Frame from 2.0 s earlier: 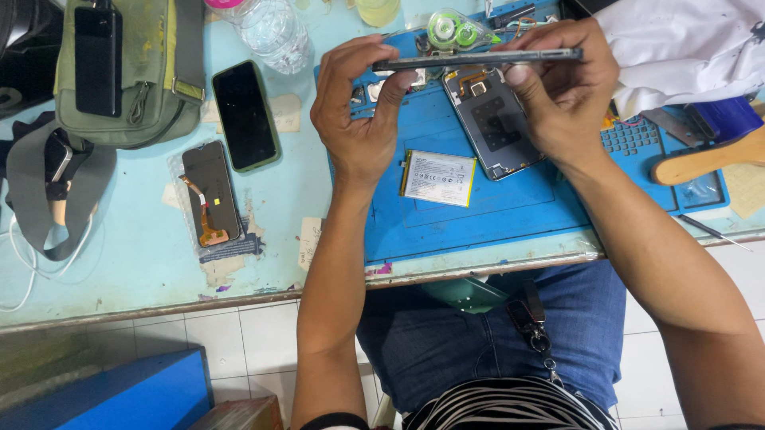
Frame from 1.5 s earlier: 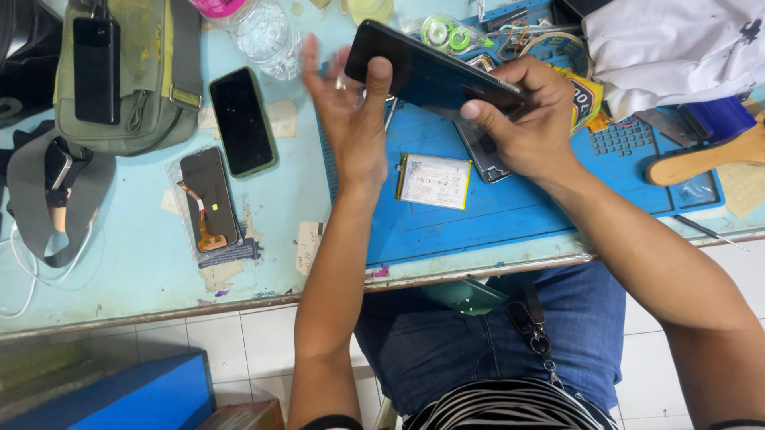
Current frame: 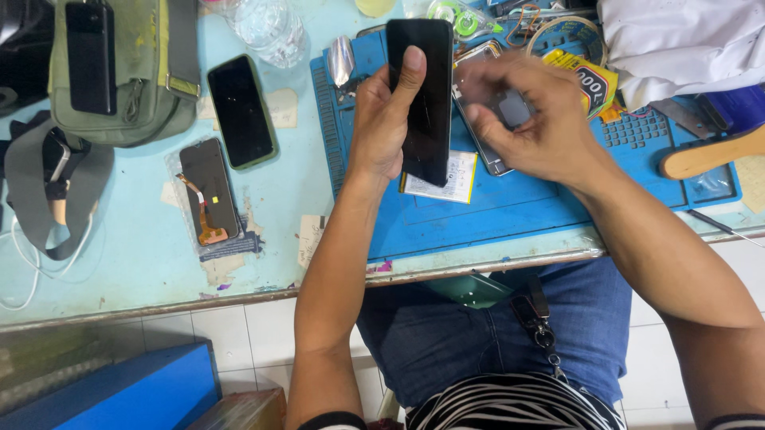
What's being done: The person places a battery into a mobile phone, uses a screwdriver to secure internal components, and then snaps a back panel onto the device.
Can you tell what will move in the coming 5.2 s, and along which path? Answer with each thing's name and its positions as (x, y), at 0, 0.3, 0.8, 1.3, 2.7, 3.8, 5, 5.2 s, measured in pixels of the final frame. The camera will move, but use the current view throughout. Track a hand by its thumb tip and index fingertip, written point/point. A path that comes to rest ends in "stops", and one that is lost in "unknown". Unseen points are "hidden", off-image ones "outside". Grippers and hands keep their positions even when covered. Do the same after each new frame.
opened smartphone body: (422, 100) (434, 127) (473, 22) (482, 30) (463, 56) (458, 67) (466, 69) (467, 70)
left hand: (414, 59)/(437, 76) (424, 60)/(455, 49) (433, 75)/(447, 59) (447, 88)/(453, 64) (450, 86)/(438, 67) (454, 90)/(445, 72) (456, 90)/(445, 79) (457, 91)/(445, 78)
right hand: (469, 108)/(464, 72) (484, 95)/(459, 81) (491, 45)/(506, 52) (459, 103)/(486, 15) (474, 64)/(491, 60) (469, 66)/(515, 19) (474, 66)/(500, 30) (473, 67)/(501, 35)

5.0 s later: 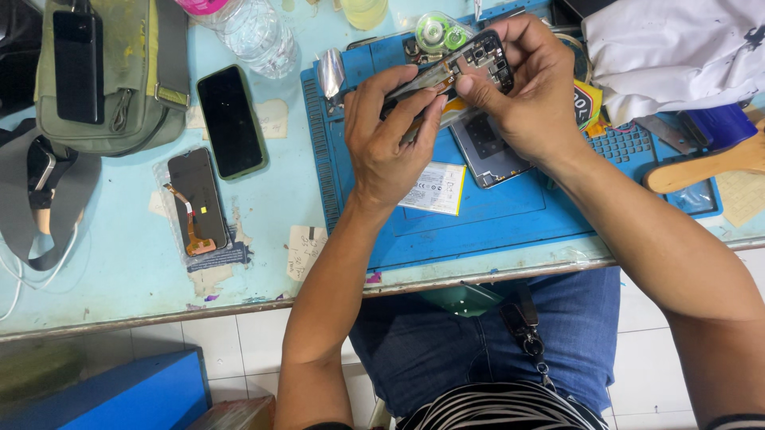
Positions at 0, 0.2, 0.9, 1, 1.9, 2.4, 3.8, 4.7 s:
opened smartphone body: (452, 81) (452, 82) (469, 104) (472, 102) (472, 105) (471, 108) (469, 107) (358, 71)
left hand: (443, 102)/(431, 92) (443, 103)/(431, 91) (450, 104)/(447, 81) (449, 106)/(446, 86) (450, 109)/(445, 90) (450, 111)/(447, 97) (453, 104)/(459, 109) (336, 65)/(352, 57)
right hand: (459, 79)/(483, 43) (459, 79)/(484, 49) (463, 78)/(486, 26) (466, 78)/(484, 28) (460, 95)/(481, 42) (462, 97)/(482, 46) (462, 93)/(478, 37) (435, 190)/(426, 174)

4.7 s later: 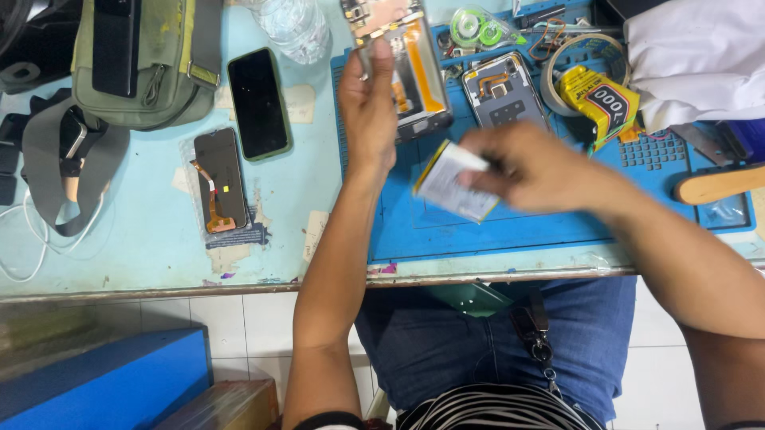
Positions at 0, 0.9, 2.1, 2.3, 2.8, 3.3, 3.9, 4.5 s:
opened smartphone body: (400, 60) (482, 66) (497, 82) (495, 84) (488, 89) (488, 91) (486, 102) (485, 109)
white phone battery with yellow edges: (458, 182) (488, 91) (494, 110) (492, 110) (488, 116) (486, 118) (481, 126) (480, 134)
left hand: (380, 52)/(395, 46) (483, 98)/(477, 55) (464, 92)/(477, 73) (458, 90)/(472, 71) (457, 89)/(469, 77) (460, 87)/(470, 77) (480, 98)/(476, 89) (488, 100)/(480, 91)
right hand: (465, 185)/(457, 169) (503, 88)/(525, 66) (511, 86)/(536, 83) (510, 88)/(531, 83) (503, 97)/(526, 81) (501, 96)/(524, 89) (507, 93)/(507, 62) (501, 94)/(509, 70)

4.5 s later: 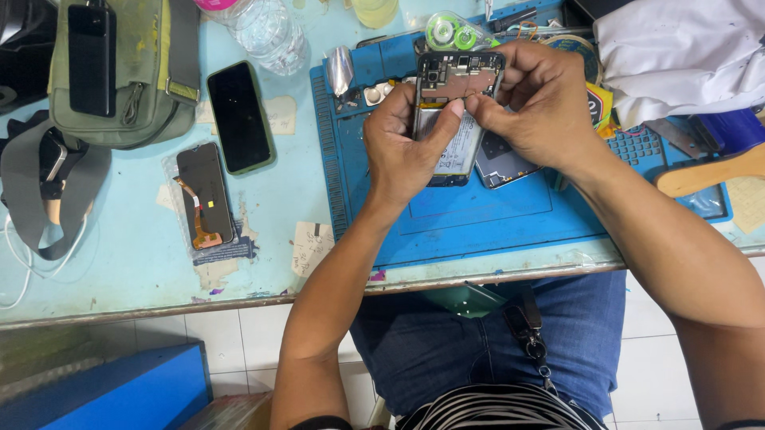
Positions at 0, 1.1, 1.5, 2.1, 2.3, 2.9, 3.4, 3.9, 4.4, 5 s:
opened smartphone body: (454, 116) (409, 95) (356, 89) (301, 85) (310, 83) (334, 86) (335, 87) (337, 83) (338, 85) (488, 229)
white phone battery with yellow edges: (449, 141) (416, 120) (366, 107) (315, 99) (324, 96) (347, 101) (348, 101) (345, 98) (344, 93) (474, 239)
grey phone back panel: (504, 160) (504, 160) (504, 160) (504, 160) (504, 160) (504, 160) (482, 121) (497, 54) (439, 110) (439, 110)
yellow glue tube: (599, 107) (599, 107) (599, 107) (582, 64) (631, 36) (628, 70) (628, 70) (628, 70) (628, 70) (653, 80)
thin tape roll: (542, 78) (542, 78) (542, 78) (542, 78) (542, 78) (542, 78) (542, 78) hidden hidden (680, 4)
white cloth: (681, 60) (681, 60) (681, 60) (681, 60) (681, 60) (681, 60) (681, 60) (681, 60) (681, 60) outside
left hand: (455, 107)/(448, 98) (407, 82)/(402, 71) (341, 65)/(341, 48) (274, 73)/(270, 43) (279, 57)/(283, 41) (312, 63)/(316, 52) (311, 64)/(317, 56) (296, 62)/(320, 43) (272, 53)/(356, 25) (507, 253)/(541, 222)
right hand: (469, 100)/(474, 77) (509, 47)/(522, 50) (553, 24)/(552, 25) (579, 87)/(595, 49) (614, 59)/(641, 19) (509, 101)/(532, 103) (526, 114)/(531, 106) (541, 57)/(543, 42) (507, 66)/(510, 59) (618, 30)/outside

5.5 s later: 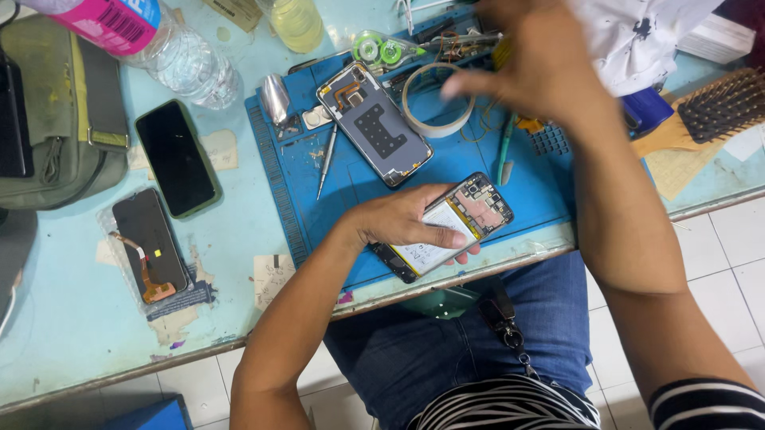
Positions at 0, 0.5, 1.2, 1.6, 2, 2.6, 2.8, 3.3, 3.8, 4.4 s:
opened smartphone body: (442, 227) (441, 229) (438, 229) (443, 226) (424, 226) (412, 217) (411, 227) (437, 223) stops
white phone battery with yellow edges: (430, 239) (428, 241) (426, 240) (430, 237) (413, 236) (402, 224) (405, 233) (425, 233) stops
yellow glue tube: (504, 54) hidden hidden hidden (698, 15) stops
white cloth: (639, 38) (692, 45) outside outside stops
black iPhone: (502, 11) (502, 11) (502, 11) (502, 11) outside outside outside outside outside outside
left hand: (463, 244)/(485, 215) (462, 245)/(484, 219) (460, 241)/(479, 217) (463, 239)/(481, 214) (444, 233)/(463, 213) (425, 221)/(447, 205) (430, 228)/(446, 209) (463, 233)/(478, 210) (463, 230)/(478, 207) (464, 234)/(481, 214)

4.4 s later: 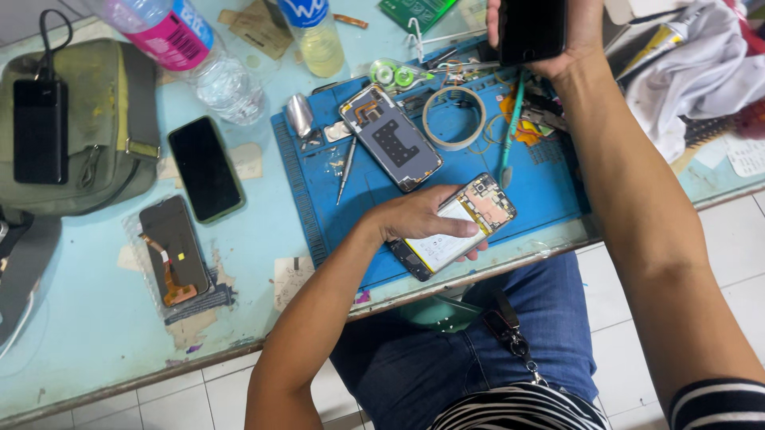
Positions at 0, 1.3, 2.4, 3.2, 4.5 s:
opened smartphone body: (453, 226) (456, 224) (454, 224) (450, 230) (349, 128)
white phone battery with yellow edges: (442, 236) (444, 235) (442, 234) (438, 240) (356, 138)
black iPhone: (532, 24) (531, 25) (495, 34) (487, 43) (483, 23)
small black motherboard cover plate: (538, 105) (538, 105) (538, 105) (547, 105) (423, 136)
left hand: (476, 232)/(489, 217) (477, 231)/(493, 213) (475, 230)/(490, 213) (476, 235)/(488, 221) (350, 103)/(358, 95)
right hand: outside outside outside (555, 122)/(562, 101) (456, 61)/(505, 28)

